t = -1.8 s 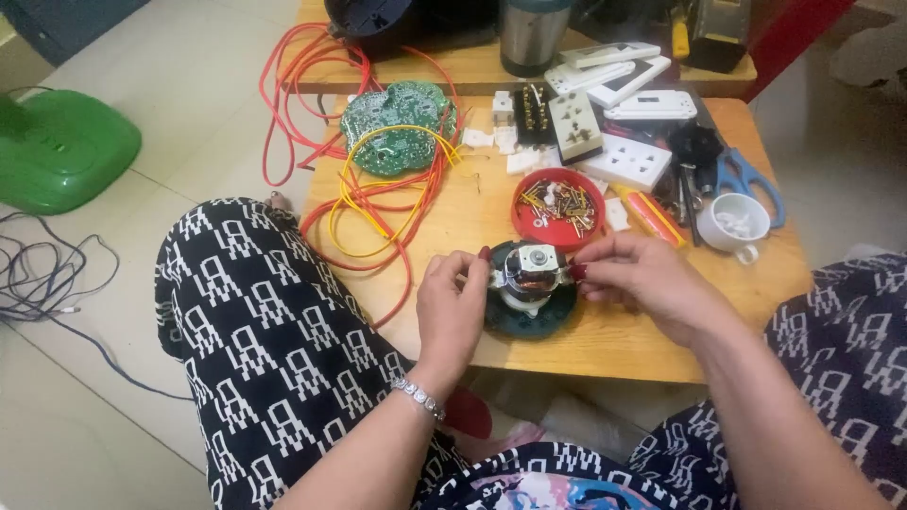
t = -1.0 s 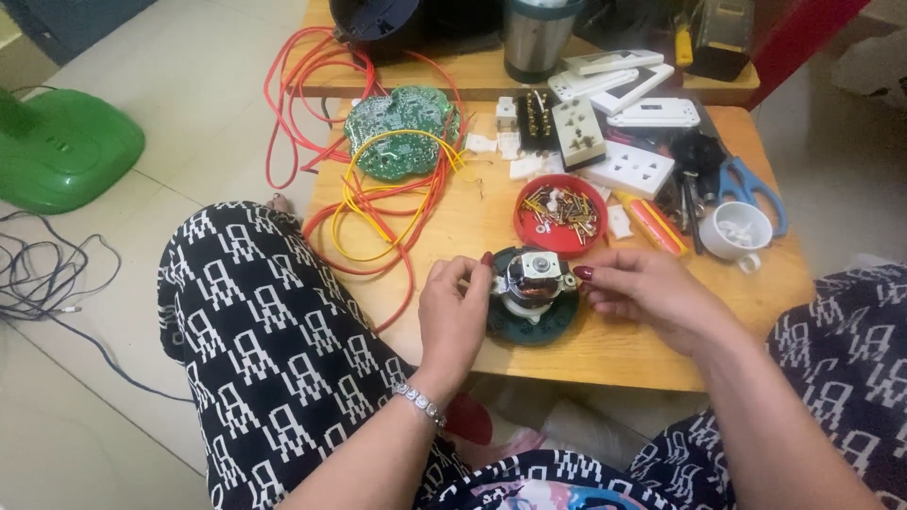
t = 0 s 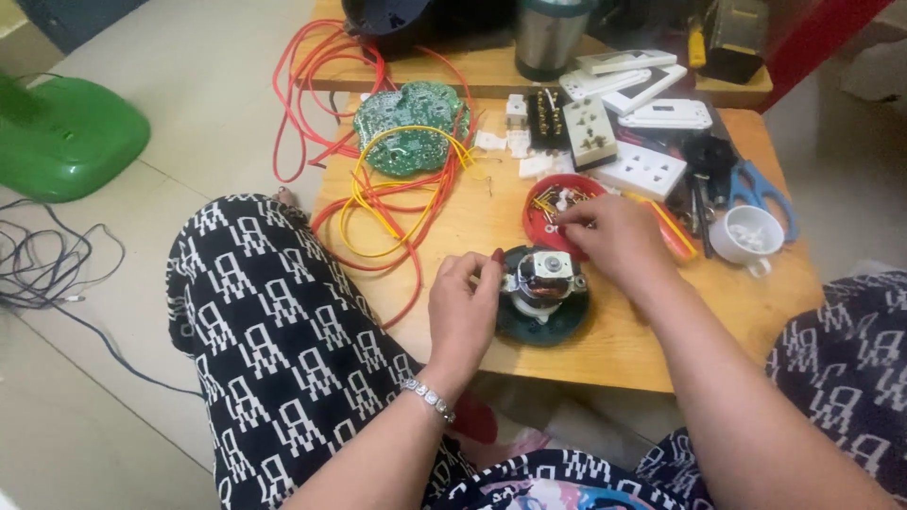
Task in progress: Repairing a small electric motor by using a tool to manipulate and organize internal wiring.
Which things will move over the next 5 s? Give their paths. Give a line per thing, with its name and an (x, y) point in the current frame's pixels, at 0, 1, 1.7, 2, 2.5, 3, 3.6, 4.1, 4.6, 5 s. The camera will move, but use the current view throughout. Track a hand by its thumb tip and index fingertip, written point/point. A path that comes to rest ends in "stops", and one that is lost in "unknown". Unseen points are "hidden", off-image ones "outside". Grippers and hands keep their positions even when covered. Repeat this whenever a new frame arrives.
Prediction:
left hand: (496, 255)/(502, 282) (496, 243)/(502, 253) (516, 248)/(521, 240) (516, 245)/(521, 237) (517, 246)/(516, 243) (475, 235)/(478, 244) (472, 252)/(475, 260) (500, 269)/(498, 273) (510, 276)/(503, 272) (504, 280)/(502, 274)
right hand: (570, 235)/(562, 229) (587, 224)/(577, 213) (545, 236)/(533, 225) (542, 241)/(527, 218) (540, 245)/(523, 219) (603, 257)/(593, 241) (607, 284)/(597, 276) (597, 283)/(591, 272) stops

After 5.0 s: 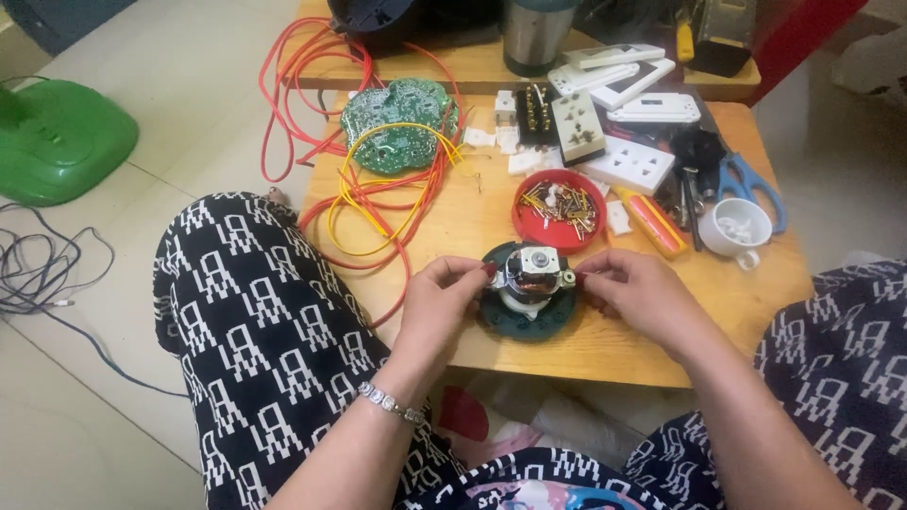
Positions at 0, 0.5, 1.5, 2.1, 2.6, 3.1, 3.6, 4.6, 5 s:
right hand: (588, 283)/(582, 272) (599, 259)/(593, 242) (628, 239)/(604, 235) (617, 234)/(601, 238) (625, 229)/(592, 220) (598, 235)/(571, 224) (572, 235)/(567, 229) (564, 241)/(565, 236) (579, 235)/(580, 231)

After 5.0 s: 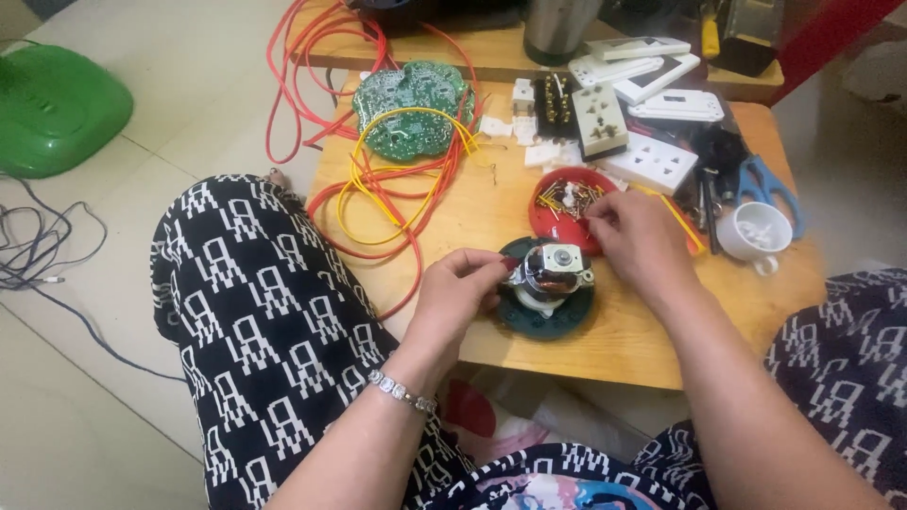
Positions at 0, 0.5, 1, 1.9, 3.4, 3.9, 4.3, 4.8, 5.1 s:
small dark screw: hidden hidden hidden hidden hidden (593, 253) (587, 266) stops
right hand: (591, 227)/(592, 223) (602, 234)/(596, 232) (582, 242)/(579, 241) (584, 231)/(572, 226) (597, 206)/(586, 197) (623, 256)/(604, 252) (616, 272)/(596, 265) stops

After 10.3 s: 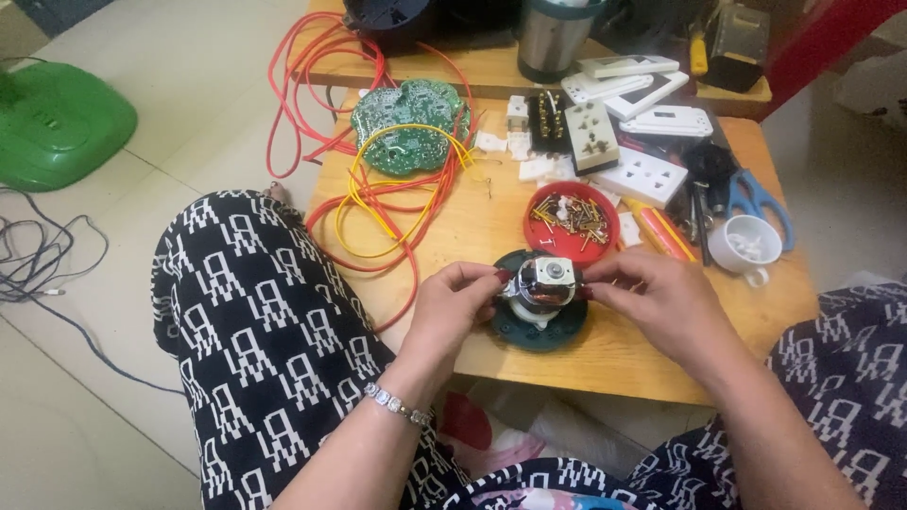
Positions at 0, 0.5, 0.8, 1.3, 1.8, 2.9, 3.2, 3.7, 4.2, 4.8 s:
small electric motor on round dark green base: (540, 299) (541, 299) (541, 298) (539, 299) (540, 299) (542, 299) (544, 299) (533, 299) (517, 284) (515, 273)
left hand: (507, 281)/(501, 278) (508, 283)/(502, 280) (507, 283)/(503, 278) (506, 284)/(502, 279) (510, 284)/(507, 270) (511, 286)/(511, 276) (500, 287)/(513, 281) (505, 312)/(509, 312) (521, 323)/(521, 317) (524, 310)/(530, 303)
right hand: (597, 296)/(587, 279) (596, 300)/(588, 275) (595, 294)/(587, 278) (595, 293)/(590, 278) (594, 294)/(588, 279) (592, 289)/(589, 279) (614, 263)/(603, 263) (597, 298)/(572, 289) (590, 286)/(573, 276) (569, 308)/(559, 308)

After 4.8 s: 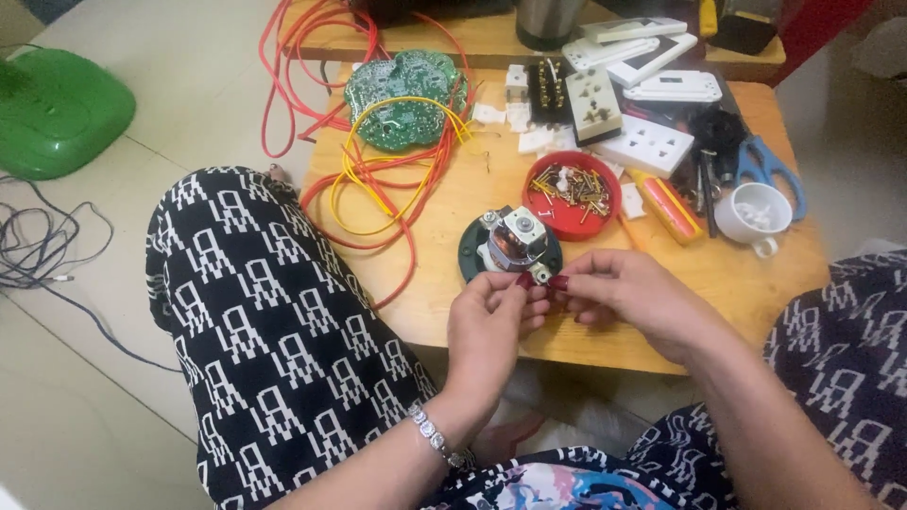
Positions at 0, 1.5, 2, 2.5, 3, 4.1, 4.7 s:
small metal screw: hidden hidden hidden (585, 236) (557, 255) (543, 265) (542, 260)
left hand: (522, 286)/(528, 278) (548, 299)/(534, 272) stops
right hand: (569, 283)/(559, 284) (578, 218)/(572, 211) (562, 213)/(560, 207) (605, 237)/(593, 221) (577, 257)/(569, 243) (559, 265)/(558, 256) (556, 264)/(555, 254)

